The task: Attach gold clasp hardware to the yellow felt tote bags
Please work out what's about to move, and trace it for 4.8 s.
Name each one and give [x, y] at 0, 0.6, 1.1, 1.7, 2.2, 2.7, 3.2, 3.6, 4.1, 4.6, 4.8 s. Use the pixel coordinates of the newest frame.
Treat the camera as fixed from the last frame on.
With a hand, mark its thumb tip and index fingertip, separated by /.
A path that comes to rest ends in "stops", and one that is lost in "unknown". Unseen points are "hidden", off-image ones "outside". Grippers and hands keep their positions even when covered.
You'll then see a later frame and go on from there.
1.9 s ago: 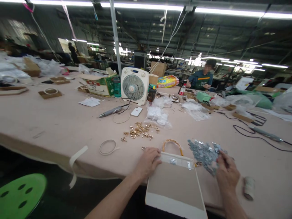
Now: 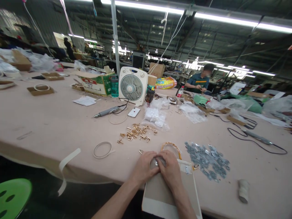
grey cylindrical pressing tool: [243, 190] [243, 190] [229, 183] [200, 173] [194, 169] [191, 164] [190, 161] [191, 163] [194, 165] [190, 168] [190, 167]
left hand: [158, 168]/[160, 156] [163, 165]/[163, 153] [192, 190]/[197, 174] [195, 185]/[194, 172] [194, 183]/[192, 172] [193, 179]/[188, 160] [192, 180]/[189, 162] [193, 180]/[189, 162] [193, 180]/[188, 162] [187, 179]/[185, 159] [175, 173]/[174, 160]
right hand: [159, 159]/[157, 156] [244, 176]/[258, 177] [241, 181]/[237, 175] [221, 167]/[213, 171] [208, 163]/[201, 168] [199, 149]/[195, 157] [200, 143]/[197, 150] [198, 148]/[196, 157] [204, 151]/[202, 162] [201, 156]/[197, 164] [200, 157]/[195, 165]

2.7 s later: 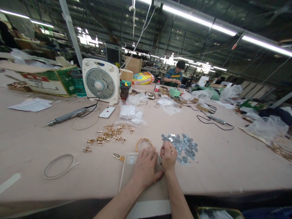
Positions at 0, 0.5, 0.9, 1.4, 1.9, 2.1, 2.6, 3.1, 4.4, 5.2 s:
grey cylindrical pressing tool: [164, 156] [164, 153] [164, 156] [166, 158] [163, 160] [163, 160] [154, 160] [151, 162] [149, 157] [153, 155]
left hand: [163, 172]/[159, 154] [163, 174]/[160, 156] [163, 173]/[160, 156] [163, 173]/[159, 156] [157, 174]/[155, 154] [145, 172]/[145, 159] [143, 165]/[147, 159] [142, 165]/[146, 160] [141, 164]/[143, 162] [147, 174]/[147, 159]
right hand: [167, 142]/[164, 150] [168, 136]/[166, 143] [165, 141]/[164, 150] [170, 143]/[168, 154] [168, 149]/[165, 157] [167, 150]/[163, 158] [164, 149]/[159, 158] [157, 157]/[150, 165] [149, 143]/[146, 154] [153, 146]/[151, 158]

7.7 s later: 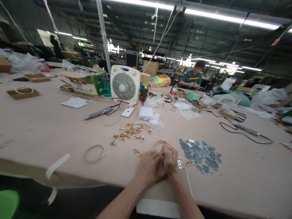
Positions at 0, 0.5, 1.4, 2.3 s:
beige handbag with bamboo handle: [164, 184] [164, 184] [169, 185] [156, 171]
grey cylindrical pressing tool: [165, 158] [164, 160] [154, 164] [152, 152]
left hand: [166, 173]/[166, 160] [165, 174]/[165, 160] [148, 162]/[151, 166] [154, 170]/[154, 156]
right hand: [164, 145]/[164, 156] [164, 150]/[163, 161] [156, 155]/[151, 165] [155, 132]/[153, 140]

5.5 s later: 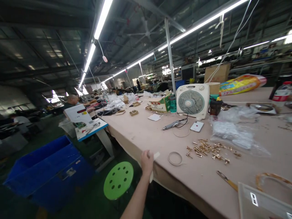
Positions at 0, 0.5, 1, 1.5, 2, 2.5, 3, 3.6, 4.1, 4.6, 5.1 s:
long white tape strip: [152, 162] [154, 157] [191, 173] [242, 208] [205, 194] [206, 204] outside outside outside outside outside
left hand: [152, 154]/[150, 151] [154, 156]/[151, 155] [198, 174]/[197, 173] [260, 212]/[256, 210] outside outside outside outside outside outside/[282, 214] outside

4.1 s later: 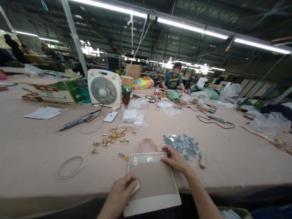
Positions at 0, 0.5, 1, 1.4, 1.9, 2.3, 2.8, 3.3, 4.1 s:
long white tape strip: [135, 187] [134, 188] [136, 187] [137, 190] outside [136, 189] [135, 191] [135, 190] [136, 188]
short piece of white tape: hidden hidden hidden hidden hidden [147, 187] [143, 161] stops
left hand: [139, 180]/[138, 186] [135, 190]/[138, 171] [134, 192]/[141, 168] [137, 193]/[143, 170] [144, 192]/[146, 202] [138, 184]/[139, 189] [136, 183]/[138, 189] [137, 183]/[139, 188] [134, 187]/[135, 165]
right hand: [162, 159]/[161, 152] [163, 152]/[164, 150] [142, 190]/[136, 184] [144, 190]/[138, 186] [149, 191]/[146, 194] [151, 190]/[149, 193] [148, 158]/[147, 161] [147, 159]/[146, 155] [151, 165]/[148, 161]

